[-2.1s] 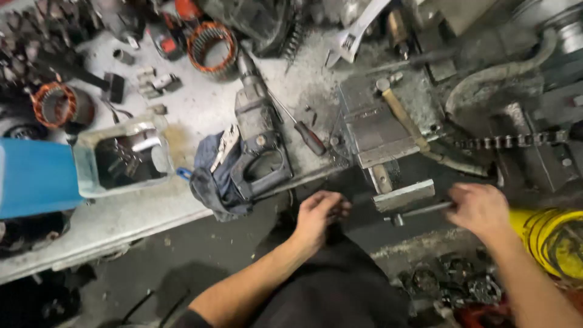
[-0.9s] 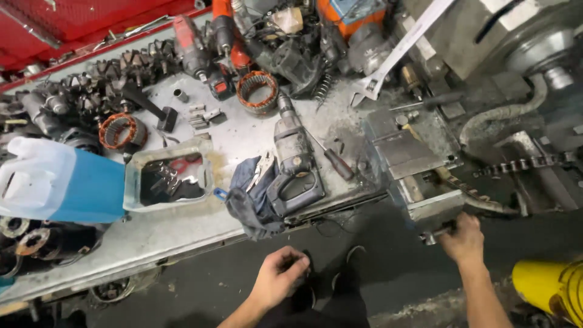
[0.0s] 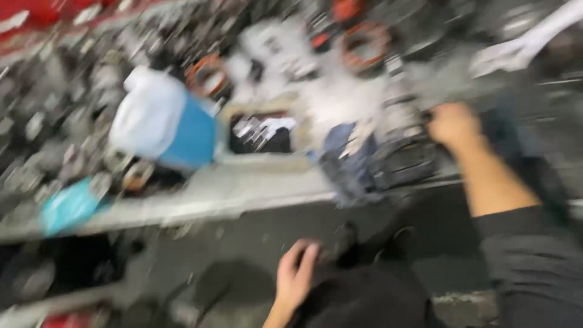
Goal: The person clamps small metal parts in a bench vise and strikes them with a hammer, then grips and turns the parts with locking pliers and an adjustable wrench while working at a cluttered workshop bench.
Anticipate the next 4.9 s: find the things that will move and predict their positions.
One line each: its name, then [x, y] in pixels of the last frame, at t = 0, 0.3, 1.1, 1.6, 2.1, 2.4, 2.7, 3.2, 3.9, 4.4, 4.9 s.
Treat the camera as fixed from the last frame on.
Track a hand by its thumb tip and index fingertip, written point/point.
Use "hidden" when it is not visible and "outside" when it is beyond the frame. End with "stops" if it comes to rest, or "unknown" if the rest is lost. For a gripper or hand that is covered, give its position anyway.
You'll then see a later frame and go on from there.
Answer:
thin steel pin punch: hidden [446, 108] outside outside outside outside outside outside outside outside outside
left hand: [314, 251]/[318, 249] [334, 251]/[331, 243] outside/[582, 214] outside outside outside outside outside outside outside outside
right hand: [428, 124]/[430, 117] [452, 124]/[457, 126] outside outside outside outside outside outside outside outside outside

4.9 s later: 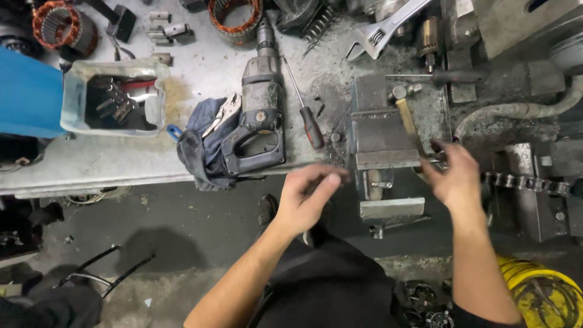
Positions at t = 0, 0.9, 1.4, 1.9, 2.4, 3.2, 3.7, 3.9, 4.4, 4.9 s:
wooden-handled ball-peen hammer: [411, 126] [492, 194] [463, 206] [474, 196] [490, 209] [450, 201] [492, 199] [468, 212] [461, 202] [476, 199]
thin steel pin punch: [381, 185] [394, 174] [393, 172] [394, 171] [394, 172] [394, 170] [398, 165] [399, 165] [400, 164] [376, 160]
left hand: [336, 179]/[344, 174] [400, 186]/[399, 171] [394, 183]/[395, 171] [395, 181]/[396, 169] [398, 185]/[400, 171] [396, 184]/[395, 171] [392, 182]/[396, 163] [393, 183]/[396, 168] [389, 178]/[398, 164] [264, 185]/[267, 175]
right hand: [424, 161]/[436, 140] [489, 233]/[483, 229] [464, 244]/[467, 230] [468, 245]/[484, 247] [476, 239]/[483, 237] [466, 235]/[487, 240] [501, 238]/[508, 231] [466, 247]/[481, 248] [457, 256]/[469, 263] [449, 234]/[460, 247]

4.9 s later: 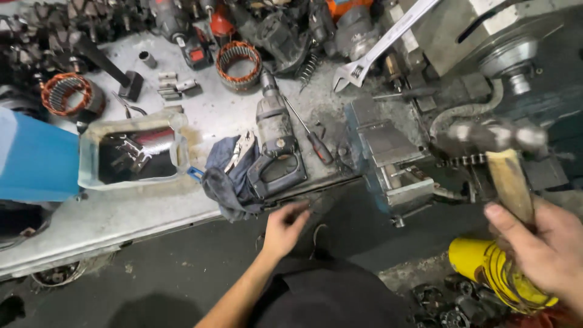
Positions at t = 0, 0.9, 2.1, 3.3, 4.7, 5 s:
wooden-handled ball-peen hammer: [507, 175] [488, 194] [516, 239] [443, 206] [483, 257] [472, 243]
left hand: [307, 214]/[306, 205] [298, 223]/[299, 216] [421, 171]/[425, 164] [278, 216]/[281, 216] [309, 252]/[309, 253] [305, 253]/[306, 254]
right hand: [488, 211]/[497, 223] [470, 226]/[471, 233] [483, 245]/[481, 254] [419, 248]/[439, 254] [466, 282]/[473, 285] [436, 257]/[454, 251]

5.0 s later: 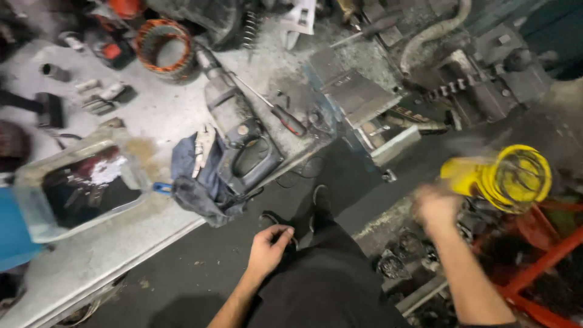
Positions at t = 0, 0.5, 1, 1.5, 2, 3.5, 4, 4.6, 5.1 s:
wooden-handled ball-peen hammer: [451, 173] [470, 174] [460, 167] [437, 149] [418, 152] [364, 85] stops
silver locking pliers: [203, 149] [203, 149] [203, 149] [203, 149] [203, 149] [203, 149] [185, 145] [166, 122] [357, 177]
left hand: [292, 232]/[293, 231] [264, 231]/[266, 231] [267, 235]/[269, 235] [263, 245]/[265, 243] [260, 245]/[262, 244] [286, 214]/[282, 213] [180, 160]/[176, 161] [178, 145]/[164, 145] [381, 216]/[363, 196]
right hand: [419, 196]/[435, 186] [439, 196]/[447, 195] [433, 194]/[443, 206] [422, 182]/[445, 196] [410, 173]/[428, 189] [386, 90]/[393, 85] unknown

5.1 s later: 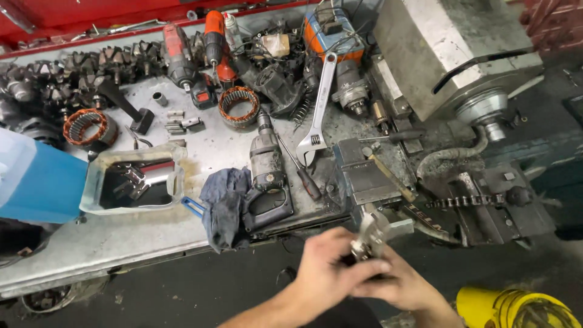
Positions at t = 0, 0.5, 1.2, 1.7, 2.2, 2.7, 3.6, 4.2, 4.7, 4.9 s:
silver locking pliers: [369, 244] [410, 251] [418, 245] [417, 244] [420, 245] [423, 244] [415, 247] [387, 252] [413, 252] [424, 253]
left hand: [381, 269]/[369, 248] [423, 269]/[417, 258] [430, 257]/[428, 253] [428, 258]/[424, 257] [431, 260]/[429, 254] [458, 258]/[456, 263] [444, 248]/[439, 266] [409, 270]/[396, 277] [441, 254]/[439, 269] [450, 244]/[453, 257]
right hand: [357, 286]/[353, 249] [420, 284]/[408, 280] [431, 272]/[417, 273] [429, 270]/[417, 279] [436, 270]/[413, 276] [435, 294]/[429, 295] [429, 310]/[428, 299] [361, 290]/[368, 290] [422, 309]/[413, 296] [455, 309]/[442, 291]

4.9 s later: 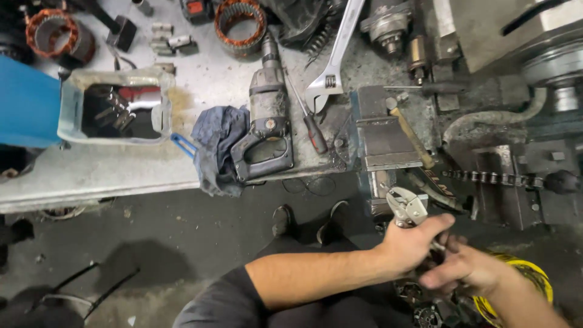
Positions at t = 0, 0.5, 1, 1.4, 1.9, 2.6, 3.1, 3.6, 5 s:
silver locking pliers: [417, 223] [411, 229] [400, 228] [431, 267] [360, 286] [283, 269] [299, 223] [279, 156] [283, 148]
thin steel pin punch: [391, 188] [391, 188] [394, 208] [397, 225] [297, 285] [241, 252] [257, 249] [228, 252] hidden
left hand: [449, 221]/[448, 235] [442, 238]/[433, 253] [387, 201]/[394, 177] [394, 233]/[397, 219] [288, 292]/[296, 290] [225, 262]/[226, 255] [248, 259]/[241, 259] [232, 258]/[227, 254] [290, 249]/[289, 243]
right hand: [434, 281]/[426, 260] [395, 286]/[395, 280] [386, 247]/[377, 268] [440, 296]/[417, 280] [402, 315]/[377, 287] [303, 287]/[319, 276] [292, 238]/[297, 247] [283, 175]/[300, 161] [395, 196]/[385, 184]

